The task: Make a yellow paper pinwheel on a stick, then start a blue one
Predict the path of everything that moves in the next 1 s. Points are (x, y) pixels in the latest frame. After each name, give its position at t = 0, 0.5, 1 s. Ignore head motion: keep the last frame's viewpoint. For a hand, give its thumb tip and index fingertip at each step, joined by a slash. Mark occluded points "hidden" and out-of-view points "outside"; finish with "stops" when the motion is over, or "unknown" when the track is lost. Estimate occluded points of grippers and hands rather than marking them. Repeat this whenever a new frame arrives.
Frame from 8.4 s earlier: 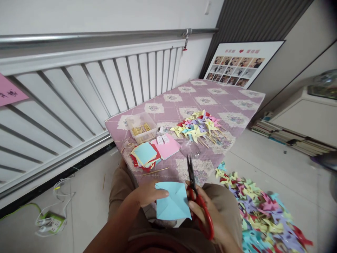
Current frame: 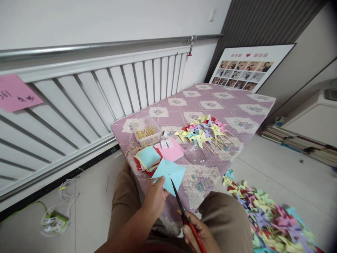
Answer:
light blue paper square: (170, 176) (169, 176) (159, 168)
left hand: (167, 175)/(167, 174) (167, 175)/(167, 173) (154, 170)/(152, 166)

